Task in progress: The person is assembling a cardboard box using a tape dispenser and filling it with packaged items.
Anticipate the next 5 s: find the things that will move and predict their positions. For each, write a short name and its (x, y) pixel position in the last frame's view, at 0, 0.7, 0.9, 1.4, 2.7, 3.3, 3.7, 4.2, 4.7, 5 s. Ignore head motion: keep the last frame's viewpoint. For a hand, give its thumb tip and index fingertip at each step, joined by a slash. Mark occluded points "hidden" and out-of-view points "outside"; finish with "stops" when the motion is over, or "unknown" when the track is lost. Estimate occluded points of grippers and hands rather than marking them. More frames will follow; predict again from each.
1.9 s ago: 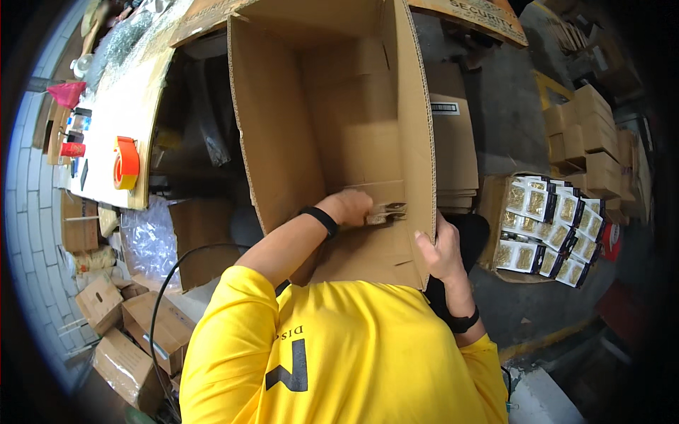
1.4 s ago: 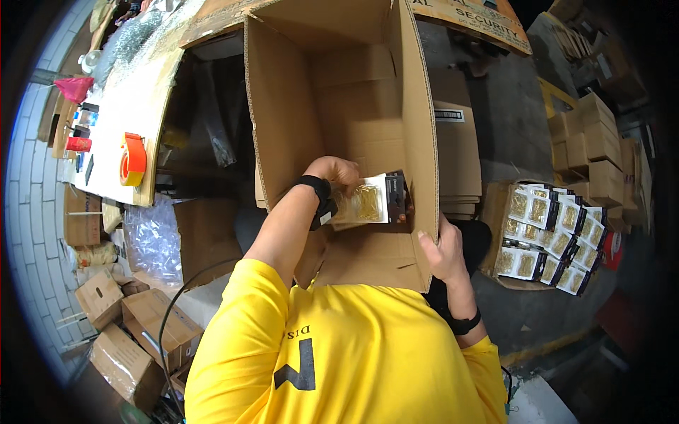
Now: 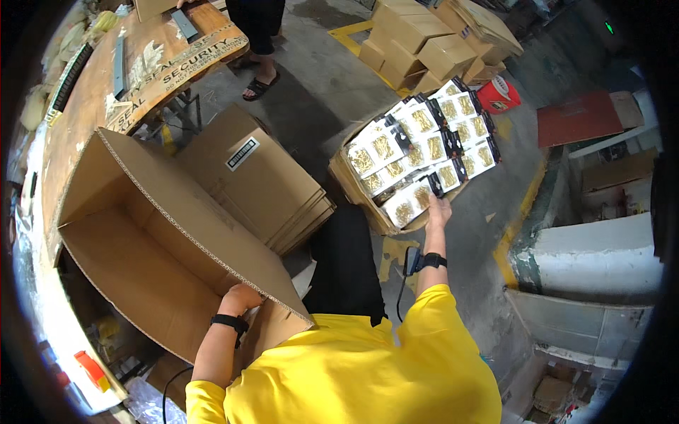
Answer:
bunch of brass hardware packets: (412, 201) (402, 193) (408, 192) (411, 144) (191, 283) (217, 280) (240, 305) (240, 312) (240, 312) hidden
bunch of brass hardware packets: hidden hidden hidden hidden (407, 202) (407, 202) (407, 202) (403, 200) (404, 199) (423, 192)
left hand: (261, 298)/(260, 290) (257, 299)/(257, 292) (257, 296)/(254, 289) (243, 285)/(238, 278) (211, 318)/(176, 287) (218, 281)/(213, 266) (247, 293)/(245, 277) (257, 298)/(251, 284) (256, 296)/(252, 284) (249, 294)/(247, 287)
right hand: (429, 194)/(434, 194) (406, 190)/(430, 200) (408, 191)/(425, 195) (400, 169)/(411, 158) (215, 269)/(206, 273) (318, 227)/(311, 212) (409, 211)/(410, 206) (406, 196)/(418, 205) (399, 200)/(407, 206) (425, 188)/(429, 193)

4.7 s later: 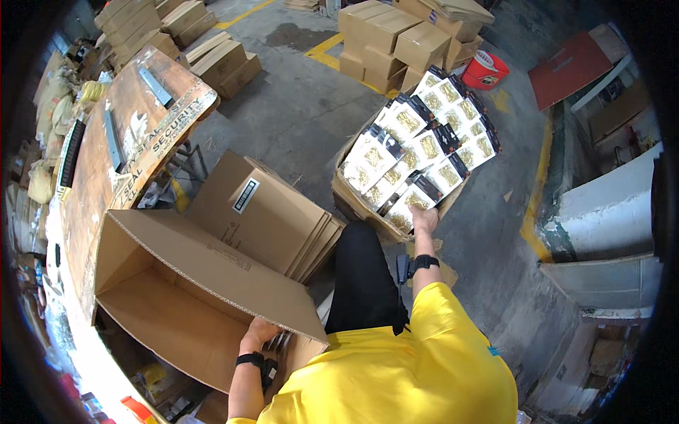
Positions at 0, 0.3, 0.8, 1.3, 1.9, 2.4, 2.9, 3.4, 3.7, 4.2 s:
bunch of brass hardware packets: (412, 205) (428, 193) (425, 186) (293, 233) (188, 320) (239, 319) (251, 315) (261, 308) (259, 308) hidden
bunch of brass hardware packets: hidden hidden (420, 148) (420, 148) (420, 148) (420, 148) (419, 152) (433, 163) (343, 208) (172, 322)
left hand: (286, 324)/(281, 314) (280, 323)/(277, 317) (280, 325)/(275, 316) (293, 320)/(211, 270) (202, 356)/(186, 332) (234, 325)/(221, 311) (260, 314)/(248, 301) (264, 311)/(259, 300) (276, 314)/(262, 297) (183, 342)/(165, 321)
right hand: (409, 205)/(418, 209) (432, 188)/(437, 191) (437, 178)/(447, 185) (323, 231)/(338, 187) (401, 173)/(404, 170) (427, 147)/(424, 155) (429, 142)/(431, 147) (457, 154)/(454, 155) (409, 163)/(393, 157) (216, 330)/(207, 291)

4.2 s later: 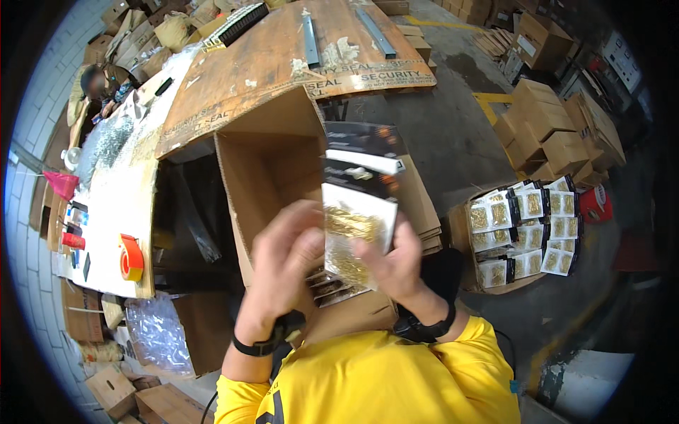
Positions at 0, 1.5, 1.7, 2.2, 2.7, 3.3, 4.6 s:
bunch of brass hardware packets: (361, 207) (341, 235) (346, 240) (335, 254) (349, 254) (322, 276) hidden
left hand: (319, 232)/(305, 204) (337, 245)/(340, 230) (332, 244)/(335, 235) (335, 251)/(338, 241) (341, 260)/(345, 229) (338, 269)/(340, 245) (333, 263)/(332, 250)
right hand: (356, 244)/(371, 209) (316, 267)/(313, 259) (327, 266)/(324, 261) (344, 244)/(347, 238) (296, 194)/(291, 159) (506, 255)/(505, 255) (489, 208)/(500, 207)

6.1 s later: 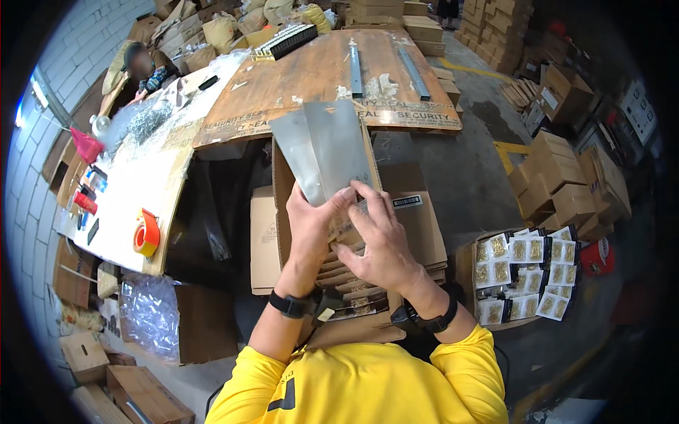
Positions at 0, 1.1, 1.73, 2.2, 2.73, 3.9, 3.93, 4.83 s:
bunch of brass hardware packets: (324, 159) (313, 258) hidden hidden hidden hidden hidden hidden
bunch of brass hardware packets: (528, 249) (528, 249) (518, 250) (522, 253) (529, 265) (247, 173) (245, 175) (326, 205)
left hand: (349, 192)/(331, 171) (348, 260)/(341, 248) (325, 256)/(321, 245) (319, 258)/(315, 248) (340, 262)/(334, 246) (262, 193)/(257, 175) (256, 194)/(252, 177) (330, 210)/(330, 199)
right hand: (343, 241)/(348, 193) (357, 284)/(351, 274) (520, 253)/(522, 261) (519, 253)/(521, 257) (526, 266)/(526, 270) (269, 236)/(268, 196) (268, 230)/(266, 195) (341, 250)/(341, 242)

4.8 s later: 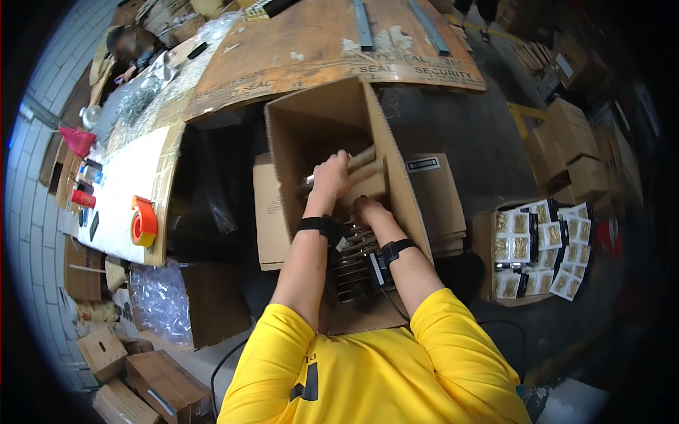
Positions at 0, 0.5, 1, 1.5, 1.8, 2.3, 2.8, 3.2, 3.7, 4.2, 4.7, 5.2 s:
large open cardboard box: (345, 201) (345, 201) (345, 201) (361, 206) (364, 197) (363, 205) stops
bunch of brass hardware packets: (342, 170) (350, 207) (371, 209) (366, 227) hidden hidden hidden hidden hidden hidden hidden hidden
bunch of brass hardware packets: (513, 248) (513, 248) (513, 248) (513, 248) (513, 248) (513, 248) (514, 228) (509, 218) (569, 176) (338, 179) (361, 201) (354, 176)
left hand: (346, 175)/(346, 163) (350, 224)/(348, 202) (365, 211)/(356, 205) (368, 211)/(361, 205) (353, 220)/(352, 209) (339, 208)/(341, 211) (344, 216)/(341, 214) (350, 217)/(344, 212) (373, 218)/(364, 212) (382, 224)/(374, 207) (387, 236)/(382, 222) (386, 226)/(375, 213)
right hand: (357, 217)/(357, 208) (361, 191)/(360, 188) (380, 197)/(385, 191) (413, 256)/(410, 246) (391, 282)/(390, 269) (506, 260)/(503, 266) (503, 233)/(503, 236) (504, 219)/(503, 227) (566, 193)/(565, 184) (351, 178)/(352, 175) (369, 197)/(371, 200) (377, 195)/(376, 171)

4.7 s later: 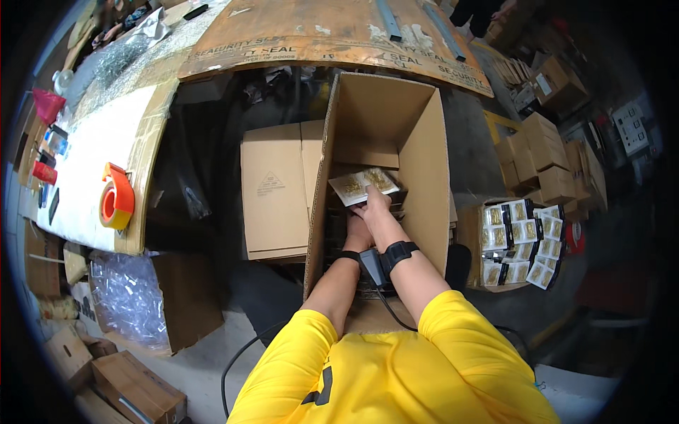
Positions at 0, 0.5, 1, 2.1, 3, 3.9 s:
bunch of brass hardware packets: (364, 185) (355, 161) (351, 166) (360, 187) hidden hidden
bunch of brass hardware packets: hidden hidden hidden hidden (553, 253) (518, 259)
left hand: (381, 223)/(374, 210) (382, 213)/(369, 200) (378, 218)/(370, 201) (353, 209)/(346, 190) (358, 188)/(350, 186) (312, 186)/(310, 182)
right hand: (367, 183)/(366, 187) (372, 182)/(371, 158) (364, 170)/(370, 152) (360, 191)/(356, 185) (487, 138)/(485, 126) (505, 250)/(501, 259)

